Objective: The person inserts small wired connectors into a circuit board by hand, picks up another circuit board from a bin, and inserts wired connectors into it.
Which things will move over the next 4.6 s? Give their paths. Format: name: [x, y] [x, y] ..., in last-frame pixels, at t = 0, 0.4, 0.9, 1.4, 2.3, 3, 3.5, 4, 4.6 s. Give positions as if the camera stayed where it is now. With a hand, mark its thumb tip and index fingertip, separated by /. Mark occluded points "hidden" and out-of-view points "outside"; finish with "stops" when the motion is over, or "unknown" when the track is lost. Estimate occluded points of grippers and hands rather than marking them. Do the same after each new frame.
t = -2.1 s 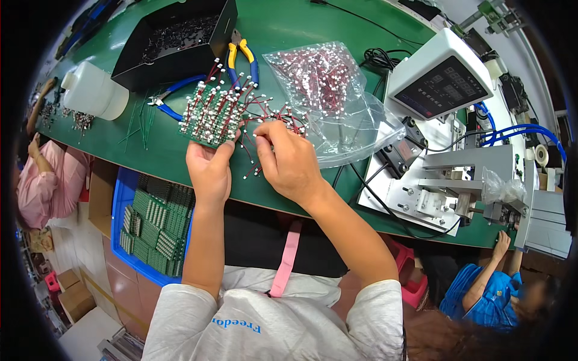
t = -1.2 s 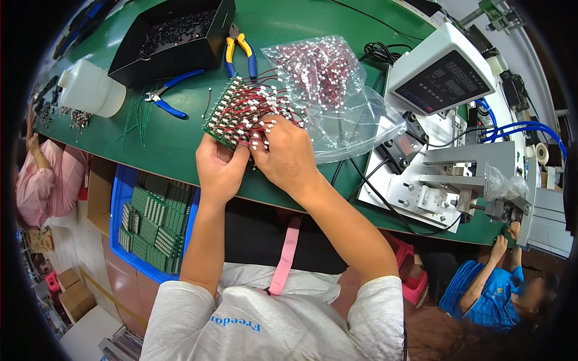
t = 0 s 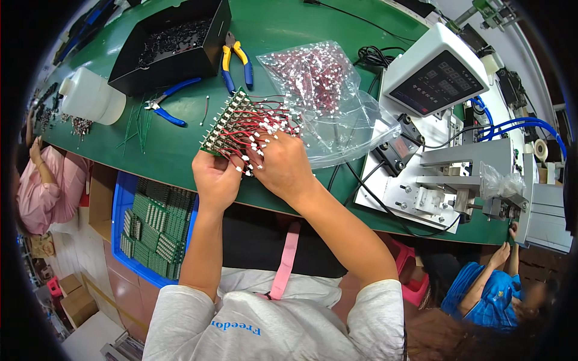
green circuit board with red wires: [228, 125] [208, 118] [199, 121] [199, 121] [202, 122] [207, 117] [225, 113] [239, 109] [241, 110]
red wire with white connectors: hidden hidden hidden [248, 161] [258, 123] [257, 139] [251, 143] [259, 134] hidden
left hand: [237, 158]/[234, 142] [223, 145]/[214, 130] [217, 145]/[204, 129] [217, 146]/[204, 130] [218, 147]/[207, 127] [223, 148]/[212, 127] [236, 148]/[230, 127] [243, 150]/[237, 126] [246, 152]/[238, 125]
right hand: [253, 151]/[253, 142] [257, 150]/[255, 139] [264, 169]/[255, 163] [255, 159]/[252, 154] [270, 134]/[260, 122] [264, 145]/[257, 139] [259, 146]/[255, 144] [264, 141]/[266, 139] [264, 138]/[264, 132]

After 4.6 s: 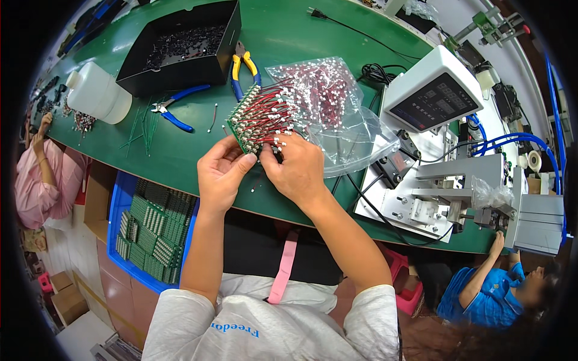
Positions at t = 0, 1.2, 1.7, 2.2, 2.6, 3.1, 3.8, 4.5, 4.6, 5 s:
green circuit board with red wires: [249, 120] [252, 126] [248, 127] [250, 128] [240, 117] [224, 114] [233, 116] [238, 119] [240, 120] [244, 124]
red wire with white connectors: hidden hidden hidden hidden hidden [270, 152] [256, 160] [259, 152] [265, 145] [268, 148]
left hand: [252, 161]/[246, 134] [259, 169]/[249, 140] [257, 170]/[245, 141] [258, 172]/[247, 142] [247, 157]/[234, 132] [236, 150]/[221, 129] [241, 154]/[228, 131] [246, 161]/[232, 135] [249, 164]/[234, 136] [251, 168]/[238, 143]
right hand: [270, 149]/[271, 142] [273, 154]/[276, 155] [271, 155]/[269, 151] [272, 157]/[271, 155] [272, 153]/[271, 144] [275, 155]/[275, 144] [262, 163]/[260, 157] [266, 157]/[264, 152] stops

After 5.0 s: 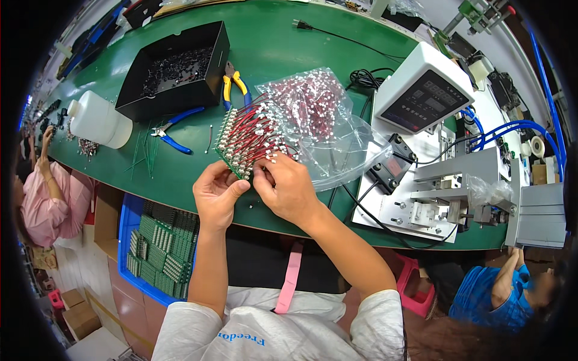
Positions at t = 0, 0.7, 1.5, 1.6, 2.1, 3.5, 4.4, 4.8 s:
green circuit board with red wires: [238, 143] [238, 149] [240, 140] [240, 140] [246, 139] [225, 130] [220, 131] [230, 131]
left hand: [248, 185]/[233, 162] [253, 191]/[240, 171] [244, 179]/[236, 162] [242, 179]/[235, 163] [237, 171]/[235, 159] [218, 161]/[215, 152] [228, 166]/[219, 158] [235, 169]/[225, 159]
right hand: [261, 172]/[259, 167] [261, 177]/[259, 172] [258, 169]/[259, 162] [256, 169]/[257, 162] [252, 171]/[252, 160] [261, 185]/[256, 176] [255, 178]/[253, 175] [253, 175]/[251, 170]

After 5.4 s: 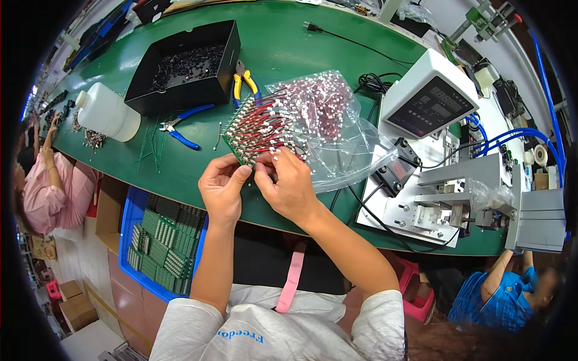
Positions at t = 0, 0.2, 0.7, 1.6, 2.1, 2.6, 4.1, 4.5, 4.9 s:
green circuit board with red wires: [246, 131] [243, 133] [249, 137] [253, 139] [215, 129] [218, 131] [238, 137] [237, 137] [239, 143]
red wire with white connectors: hidden hidden hidden hidden hidden [273, 156] [261, 159] [261, 162] [263, 165]
left hand: [249, 170]/[239, 157] [250, 172]/[240, 159] [255, 178]/[245, 162] [257, 178]/[250, 162] [225, 163]/[217, 151] [227, 166]/[220, 151] [246, 174]/[231, 157] [248, 176]/[233, 159] [252, 182]/[237, 167]
right hand: [263, 166]/[262, 162] [264, 168]/[264, 163] [266, 170]/[262, 162] [269, 169]/[264, 162] [274, 168]/[270, 164] [276, 160]/[276, 154] [259, 171]/[257, 165] [260, 172]/[258, 167] [262, 178]/[261, 173]

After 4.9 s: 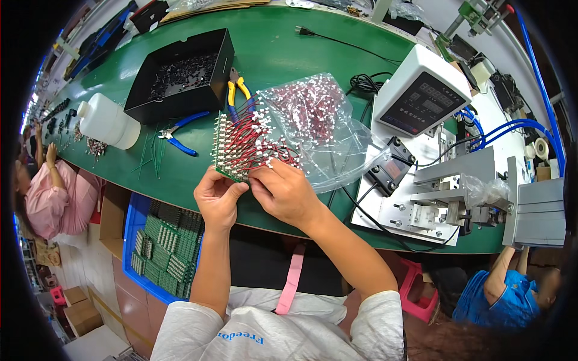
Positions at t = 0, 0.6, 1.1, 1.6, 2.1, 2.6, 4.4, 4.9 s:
green circuit board with red wires: [233, 148] [235, 149] [196, 145] [148, 157] [143, 160] stops
left hand: [248, 185]/[232, 171] [250, 186]/[236, 173] [198, 177]/[193, 168] [146, 177]/[149, 173] [145, 176]/[139, 166] [144, 186]/[132, 172] stops
right hand: [256, 181]/[255, 176] [257, 182]/[255, 178] [273, 175]/[265, 160] [283, 275]/[276, 274] [323, 192]/[311, 185] [314, 186]/[302, 174] [288, 189]/[292, 172] [292, 192]/[298, 171]

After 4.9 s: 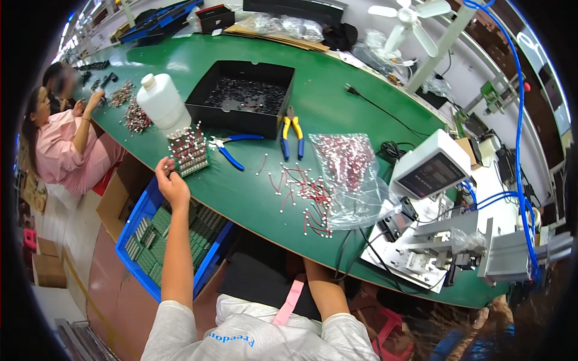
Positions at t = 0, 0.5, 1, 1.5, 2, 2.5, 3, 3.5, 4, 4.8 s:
green circuit board with empty white sockets: hidden hidden hidden [167, 227] [167, 227] [168, 230] [178, 239] [166, 238] [248, 268] [267, 240]
left hand: [174, 175]/[168, 158] [301, 302]/[299, 311] outside/[322, 353] [198, 242]/[196, 229] [186, 247]/[169, 227] [185, 246]/[169, 230] [183, 245]/[171, 231] [163, 236]/[158, 227] [239, 251]/[244, 224] [234, 218]/[270, 197]
right hand: [308, 226]/[316, 210] [303, 234]/[310, 217] [297, 234]/[310, 217] [299, 240]/[305, 228] [297, 241]/[300, 233] [291, 240]/[295, 228] [290, 239]/[294, 224] [288, 241]/[293, 226] [265, 269]/[259, 260] [280, 263]/[279, 254]

